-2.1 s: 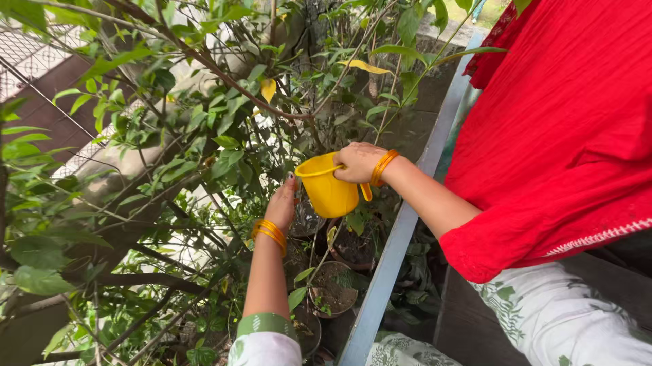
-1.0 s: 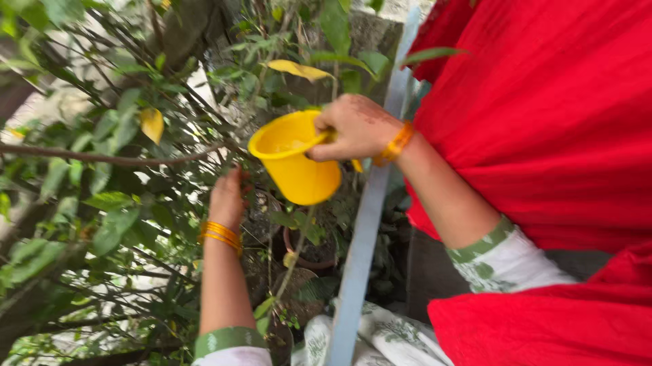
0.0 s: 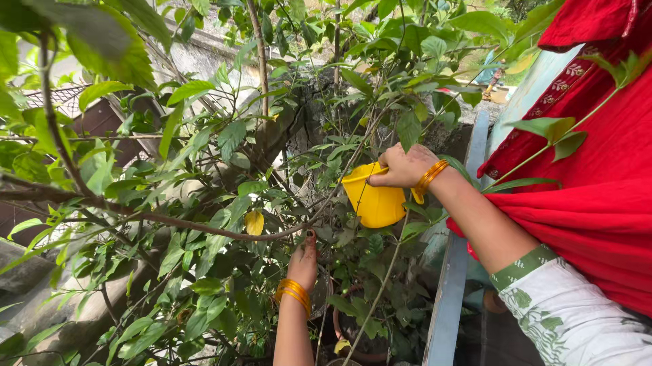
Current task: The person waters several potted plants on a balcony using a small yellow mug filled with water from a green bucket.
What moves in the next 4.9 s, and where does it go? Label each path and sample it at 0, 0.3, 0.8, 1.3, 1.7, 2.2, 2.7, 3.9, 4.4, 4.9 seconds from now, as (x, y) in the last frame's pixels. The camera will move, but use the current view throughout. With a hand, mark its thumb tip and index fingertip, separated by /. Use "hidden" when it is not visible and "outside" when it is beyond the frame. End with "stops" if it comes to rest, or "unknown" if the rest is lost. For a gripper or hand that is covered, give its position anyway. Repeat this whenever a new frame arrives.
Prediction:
small yellow plastic mug: (375, 195) (373, 189) (371, 198) (369, 199) (378, 196) (371, 201) (366, 229) (372, 305) (369, 305) outside
left hand: (310, 237)/(307, 242) (307, 235)/(324, 235) (339, 217)/(334, 212) (334, 218)/(330, 223) (346, 200)/(348, 203) (343, 204)/(347, 204) (324, 237)/(331, 229) (331, 286)/(332, 287) (334, 296)/(334, 293) (280, 357)/outside
right hand: (372, 184)/(388, 171) (374, 184)/(390, 169) (375, 198)/(389, 186) (372, 187)/(393, 182) (378, 173)/(405, 173) (373, 186)/(396, 186) (375, 235)/(397, 230) (380, 288)/(400, 303) (374, 298)/(394, 306) outside

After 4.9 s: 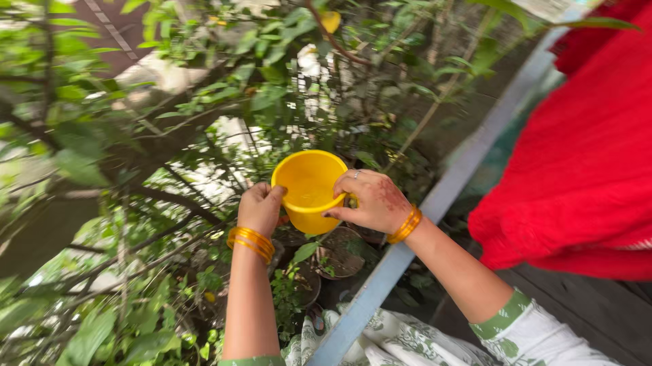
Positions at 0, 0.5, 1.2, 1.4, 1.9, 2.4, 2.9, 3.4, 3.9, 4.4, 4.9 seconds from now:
small yellow plastic mug: (310, 190) (187, 266) (151, 307) (159, 290) (87, 345) outside outside (81, 299) (203, 209) (289, 139) (345, 110)
left hand: (282, 183)/(281, 194) (152, 289)/(161, 288) (97, 365)/(115, 352) (107, 355)/(125, 344) outside/(108, 364) outside outside (52, 351)/(87, 321) (156, 257)/(179, 240) (235, 182)/(249, 171) (295, 140)/(305, 132)
right hand: (328, 213)/(340, 191) (197, 254)/(233, 250) (132, 299)/(181, 277) (134, 280)/(184, 256) (43, 343)/(106, 303) outside/(5, 365) outside/(1, 348) (12, 296)/(83, 250) (152, 182)/(208, 163) (260, 103)/(301, 95) (326, 66)/(359, 69)

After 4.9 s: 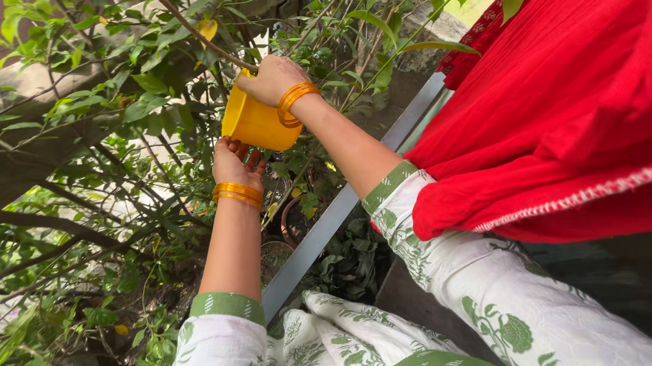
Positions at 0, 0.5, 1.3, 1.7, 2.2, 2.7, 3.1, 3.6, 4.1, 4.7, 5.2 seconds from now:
small yellow plastic mug: (260, 115) (259, 120) (130, 189) outside outside outside outside outside outside (171, 212) (294, 133)
left hand: (220, 139)/(232, 135) (221, 130)/(231, 131) (122, 197)/(151, 196) outside/(5, 323) outside outside outside outside outside (136, 251)/(154, 244) (243, 163)/(252, 161)
right hand: (239, 80)/(269, 85) (243, 89)/(271, 96) (107, 176)/(152, 181) outside outside outside outside outside outside (142, 181)/(187, 182) (285, 89)/(309, 95)

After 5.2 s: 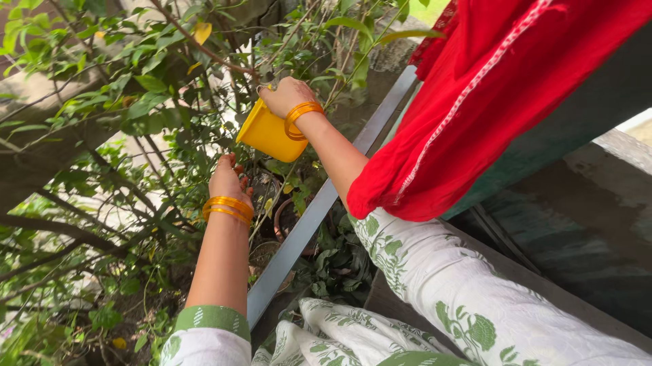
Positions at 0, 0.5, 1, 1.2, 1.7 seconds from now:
small yellow plastic mug: (271, 129) (293, 111) (258, 125) (230, 135) (135, 173)
left hand: (226, 156)/(235, 156) (253, 153)/(262, 154) (229, 153)/(238, 152) (202, 161)/(213, 160) (124, 200)/(140, 196)
right hand: (261, 91)/(282, 97) (284, 68)/(303, 79) (244, 86)/(265, 97) (206, 95)/(231, 98) (98, 133)/(137, 133)

